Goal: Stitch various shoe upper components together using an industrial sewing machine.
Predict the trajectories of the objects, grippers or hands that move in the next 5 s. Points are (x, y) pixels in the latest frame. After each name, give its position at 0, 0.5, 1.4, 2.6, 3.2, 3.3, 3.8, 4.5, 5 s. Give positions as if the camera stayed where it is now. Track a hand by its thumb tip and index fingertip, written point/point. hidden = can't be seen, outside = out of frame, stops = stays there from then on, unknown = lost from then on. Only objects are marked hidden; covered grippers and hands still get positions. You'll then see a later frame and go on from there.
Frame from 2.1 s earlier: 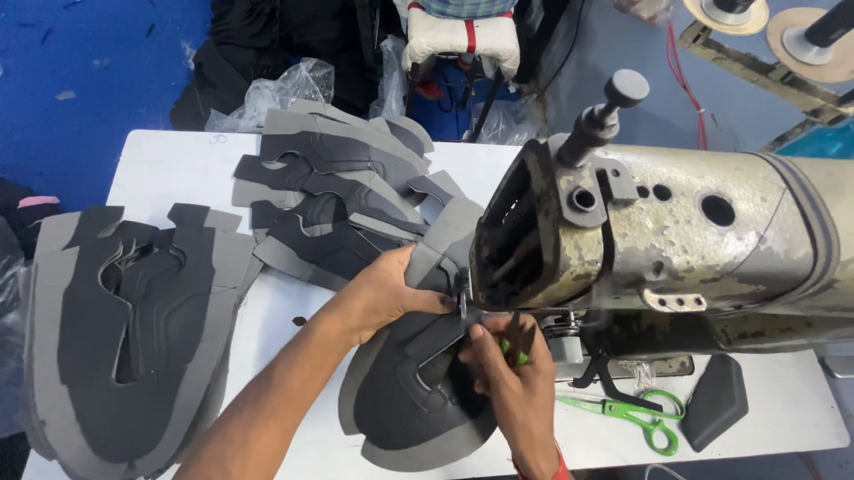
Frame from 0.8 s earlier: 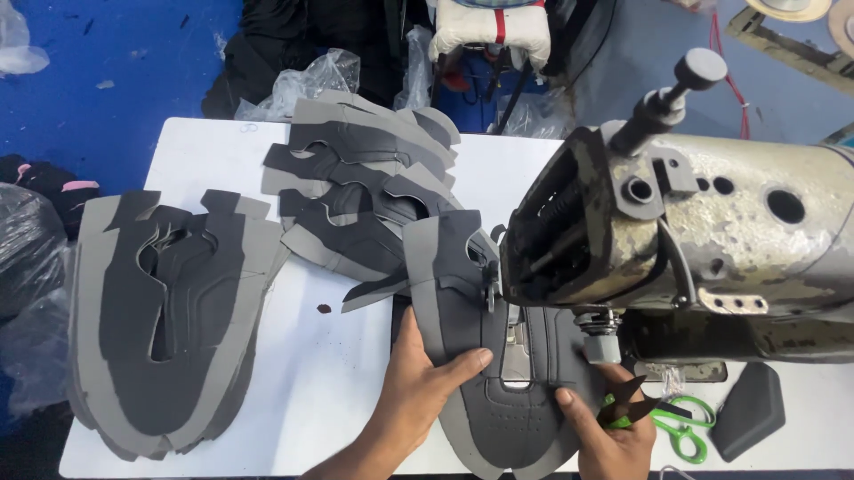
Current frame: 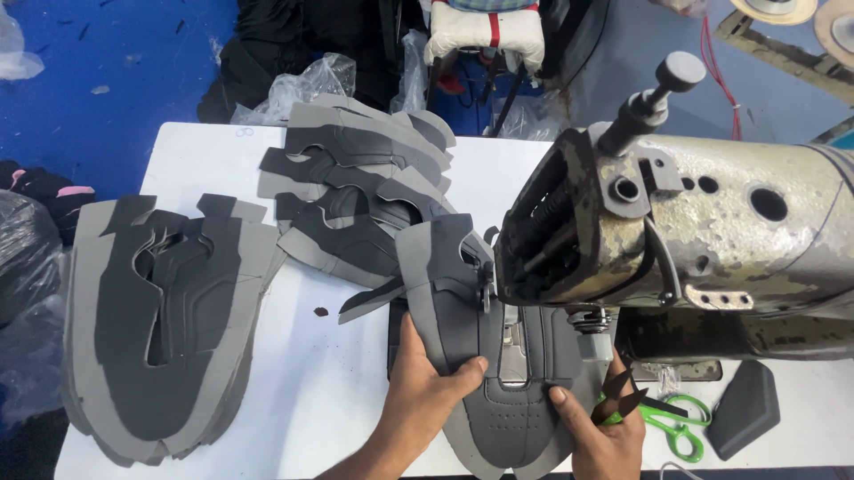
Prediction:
black and gray shoe upper: (491, 347) (494, 339) (493, 346) (490, 309) (484, 297) (485, 294) (475, 315) stops
black and gray shoe upper: (358, 240) (358, 240) (358, 240) (358, 240) (358, 240) (358, 240) (358, 240) (346, 256) (344, 248)
green thread snips: (615, 404) (618, 402) (617, 409) (623, 358) (595, 386) (593, 384) (582, 392) hidden hidden
left hand: (481, 362)/(453, 311) (485, 360)/(453, 310) (482, 363)/(454, 312) (490, 321)/(458, 274) (482, 314)/(463, 268) (483, 313)/(464, 266) (426, 288)/(393, 244) (385, 301)/(361, 261) (367, 313)/(344, 267)
right hand: (555, 392)/(598, 340) (557, 389)/(604, 341) (555, 396)/(603, 339) (564, 342)/(591, 307) (535, 362)/(563, 339) (534, 362)/(563, 334) (590, 371)/(579, 369) (484, 380)/(464, 388) (393, 318)/(400, 357)

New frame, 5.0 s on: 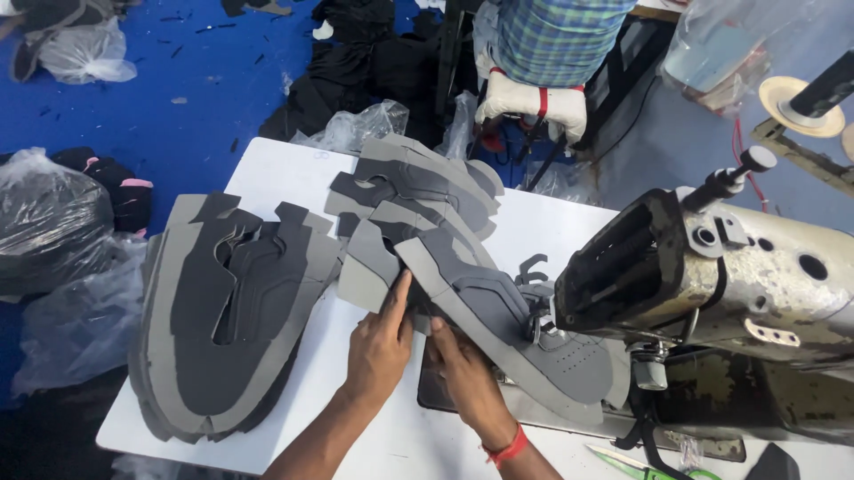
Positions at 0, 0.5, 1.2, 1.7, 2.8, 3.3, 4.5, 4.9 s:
black and gray shoe upper: (407, 253) (426, 233) (446, 241) stops
green thread snips: hidden (481, 421) (553, 465) (513, 426) (529, 439) (535, 444) (554, 407) (552, 405)
left hand: (411, 317)/(401, 271) (405, 268)/(411, 237) (462, 404)/(458, 395) (473, 419)/(480, 417) (513, 447)/(521, 409) (526, 440)/(541, 409) (529, 426)/(516, 406) (527, 425)/(516, 406)
right hand: (439, 323)/(438, 360) (463, 426)/(469, 434) (606, 421)/(583, 420) (589, 433)/(554, 417) (541, 442)/(539, 428) (551, 453)/(549, 436) outside/(543, 475) outside/(542, 472)

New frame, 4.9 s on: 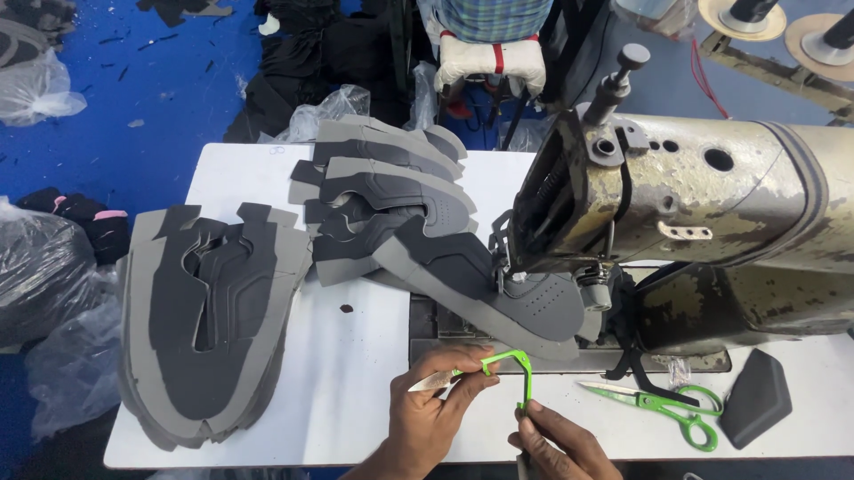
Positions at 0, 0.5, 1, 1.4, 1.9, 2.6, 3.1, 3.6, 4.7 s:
green thread snips: (518, 357) (515, 355) (515, 355) (514, 353) (499, 377) (497, 405) (496, 367) (504, 363) (506, 368)
right hand: (523, 441)/(521, 423) (526, 438)/(526, 419) (527, 438)/(525, 418) (525, 436)/(526, 415) (546, 412)/(538, 404) (555, 391)/(545, 380) (535, 418)/(530, 396) (524, 437)/(520, 422) (511, 442)/(514, 435)

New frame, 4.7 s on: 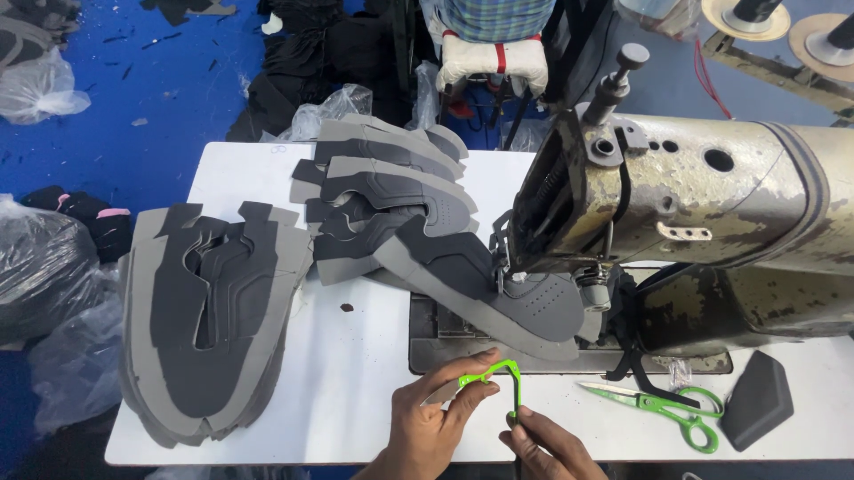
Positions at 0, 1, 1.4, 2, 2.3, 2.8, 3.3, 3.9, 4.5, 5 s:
green thread snips: (508, 367) (503, 402) (504, 408) (507, 399) (511, 397) (516, 394) (511, 393) (503, 397) (492, 385) (462, 369)
left hand: (492, 389)/(485, 364) (483, 388)/(487, 354) (490, 398)/(497, 368) (491, 405)/(498, 394) (491, 406)/(507, 390) (496, 402)/(518, 376) (499, 405)/(505, 393) (494, 394)/(496, 380) (468, 386)/(472, 376) (459, 381)/(467, 365)
right hand: (513, 441)/(516, 433) (558, 408)/(557, 387) (539, 403)/(538, 378) (524, 398)/(521, 378) (525, 400)/(523, 379) (532, 405)/(532, 380) (528, 394)/(526, 369) (522, 386)/(512, 366) (538, 409)/(530, 390) (517, 411)/(501, 385)

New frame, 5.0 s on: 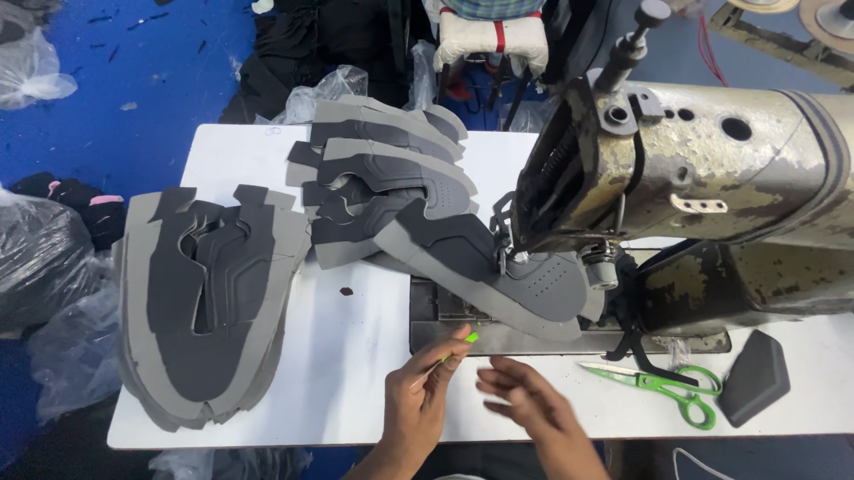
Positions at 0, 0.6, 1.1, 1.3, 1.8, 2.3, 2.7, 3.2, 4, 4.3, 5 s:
green thread snips: (458, 348) (461, 370) (458, 371) (455, 372) (445, 352) (450, 341) (449, 341) (441, 362) (718, 450) outside (782, 355)
left hand: (455, 359)/(463, 343) (431, 330)/(452, 337) (437, 327)/(456, 336) (434, 325)/(454, 331) (416, 314)/(451, 317) (427, 343)/(460, 324) (424, 338)/(454, 324) (427, 351)/(444, 349) (484, 405)/(486, 414) (496, 415)/(493, 428) (408, 373)/(417, 364)
right hand: (514, 389)/(497, 365) (473, 413)/(464, 389) (477, 400)/(454, 398) (475, 401)/(451, 404) (477, 411)/(455, 414) (488, 398)/(466, 411) (485, 397)/(464, 411) (479, 402)/(463, 416) unknown

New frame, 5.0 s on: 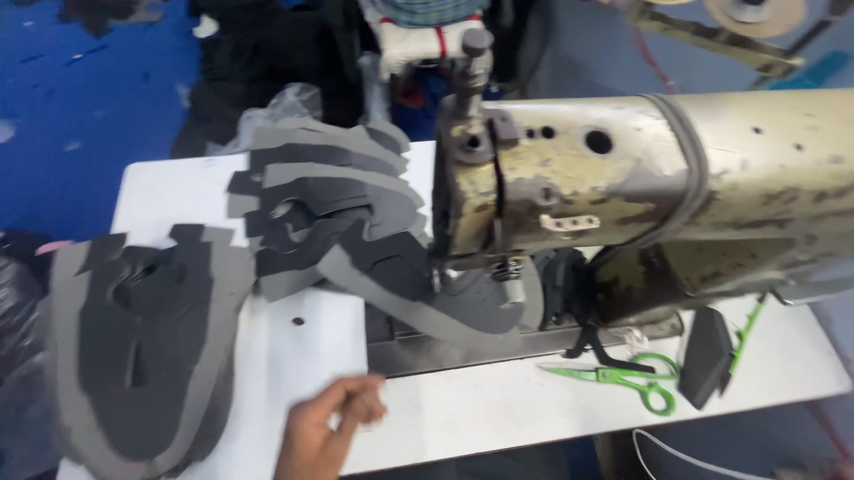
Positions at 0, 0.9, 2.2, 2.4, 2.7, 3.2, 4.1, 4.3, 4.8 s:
black and gray shoe upper: (424, 292) (398, 298) (404, 278) (402, 282) (417, 278) (423, 279) (423, 268) (422, 266) (416, 269)
left hand: (368, 395)/(378, 385) (413, 295)/(416, 274) (414, 274)/(419, 244) (410, 277)/(415, 251) (413, 340)/(416, 299) (441, 351)/(412, 303) (432, 313)/(404, 273) (427, 309)/(400, 268) (411, 307)/(400, 266)

